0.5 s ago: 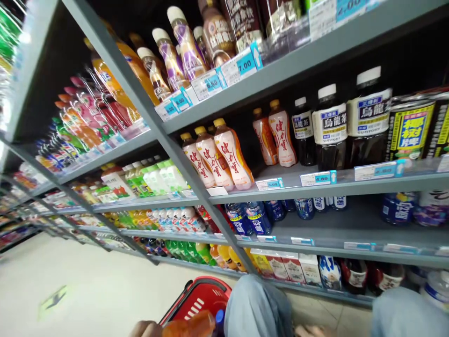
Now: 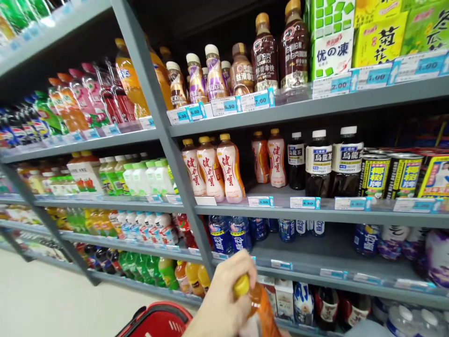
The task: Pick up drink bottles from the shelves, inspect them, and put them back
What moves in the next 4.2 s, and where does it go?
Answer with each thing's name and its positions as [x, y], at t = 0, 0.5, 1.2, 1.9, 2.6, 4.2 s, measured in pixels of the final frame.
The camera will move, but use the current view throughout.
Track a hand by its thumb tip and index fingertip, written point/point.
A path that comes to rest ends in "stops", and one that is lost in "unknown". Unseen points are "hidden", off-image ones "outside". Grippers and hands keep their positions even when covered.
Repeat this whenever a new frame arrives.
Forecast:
orange-and-white Jianlibao bottle with yellow cap: [255, 313] [275, 306] [271, 310] [275, 310] [275, 308] [275, 303]
left hand: [241, 300]/[247, 291] [270, 248]/[276, 250] [276, 252]/[279, 256] [276, 247]/[278, 250] [281, 251]/[282, 251] [262, 252]/[264, 249]

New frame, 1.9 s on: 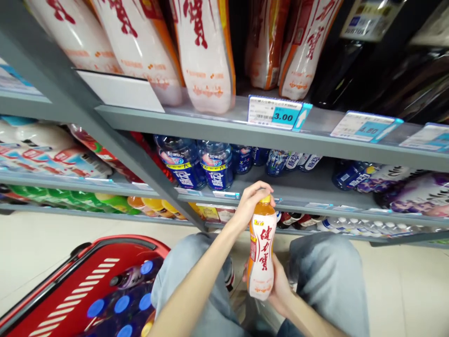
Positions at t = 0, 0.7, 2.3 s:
left hand: [271, 190]/[271, 192] [277, 194]/[274, 192] [254, 198]/[253, 192]
right hand: [267, 248]/[249, 259] [268, 246]/[254, 249] [264, 267]/[269, 244]

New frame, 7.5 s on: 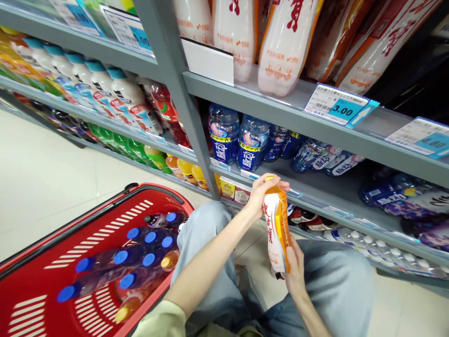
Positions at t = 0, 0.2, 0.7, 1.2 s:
orange-and-white Jianlibao bottle with yellow cap: [276, 228] [278, 225] [289, 222] [291, 224]
left hand: [281, 179]/[279, 180] [280, 180]/[279, 180] [279, 184]/[277, 182] [279, 189]/[280, 185]
right hand: [286, 246]/[279, 239] [268, 251]/[282, 233] [297, 237]/[316, 234] [304, 238]/[319, 241]

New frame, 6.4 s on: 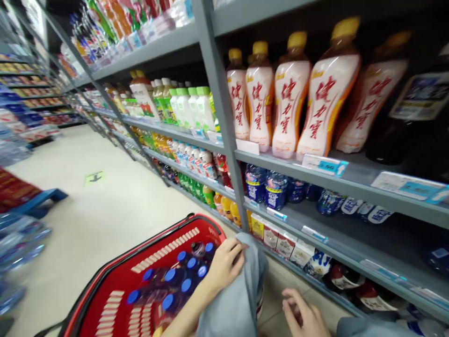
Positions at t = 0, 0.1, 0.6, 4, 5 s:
purple-and-white sparkling water bottle with black cap: [199, 250] [199, 250] [199, 250] [296, 271] [282, 251]
left hand: [241, 252]/[248, 252] [239, 261]/[246, 257] [227, 280]/[231, 280] [286, 251]/[291, 252] [316, 230]/[330, 227]
right hand: [284, 300]/[281, 296] [283, 309]/[281, 301] [281, 314]/[280, 307] [281, 297]/[296, 268] [330, 293]/[304, 280]

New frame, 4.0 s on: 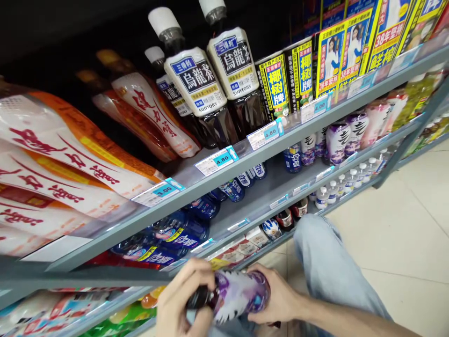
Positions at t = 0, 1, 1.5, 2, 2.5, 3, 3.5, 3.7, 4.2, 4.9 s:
purple-and-white sparkling water bottle with black cap: [235, 295] [198, 312] [182, 268] [215, 245] [220, 253] [220, 253] [218, 255] [218, 256] [214, 265] [214, 274]
left hand: [203, 305]/[210, 297] [223, 242]/[234, 223] [208, 221]/[224, 234] [214, 223]/[237, 223] [220, 223]/[232, 220] [219, 222]/[230, 220] [219, 223]/[229, 220] [219, 223]/[230, 220] [217, 227]/[229, 227] [220, 231]/[226, 233]
right hand: [252, 324]/[246, 279] [272, 263]/[260, 274] [221, 216]/[216, 225] unknown

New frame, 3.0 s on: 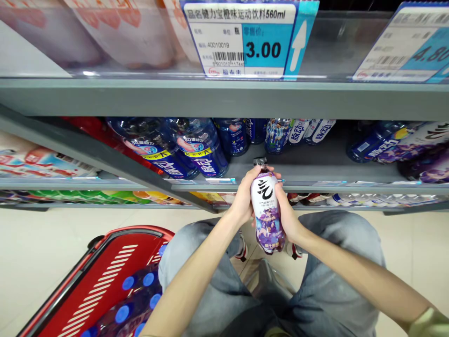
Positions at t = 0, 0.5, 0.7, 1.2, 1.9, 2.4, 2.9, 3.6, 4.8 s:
purple-and-white sparkling water bottle with black cap: [267, 209] [267, 210] [267, 210] [270, 223] [267, 234] [268, 231] [269, 232] [258, 219] [263, 224]
left hand: [261, 165]/[272, 170] [262, 167]/[272, 170] [263, 167]/[272, 171] [263, 172]/[275, 179] [264, 178]/[266, 184] [277, 189]/[275, 181] [280, 189]/[278, 180] [255, 173]/[252, 162] [258, 175]/[252, 170]
right hand: [276, 183]/[253, 192] [276, 184]/[253, 192] [277, 183]/[254, 191] [278, 187]/[247, 215] [273, 193]/[242, 226] [269, 203]/[253, 217] [270, 201]/[252, 216] [257, 204]/[247, 208] [251, 216]/[254, 219]

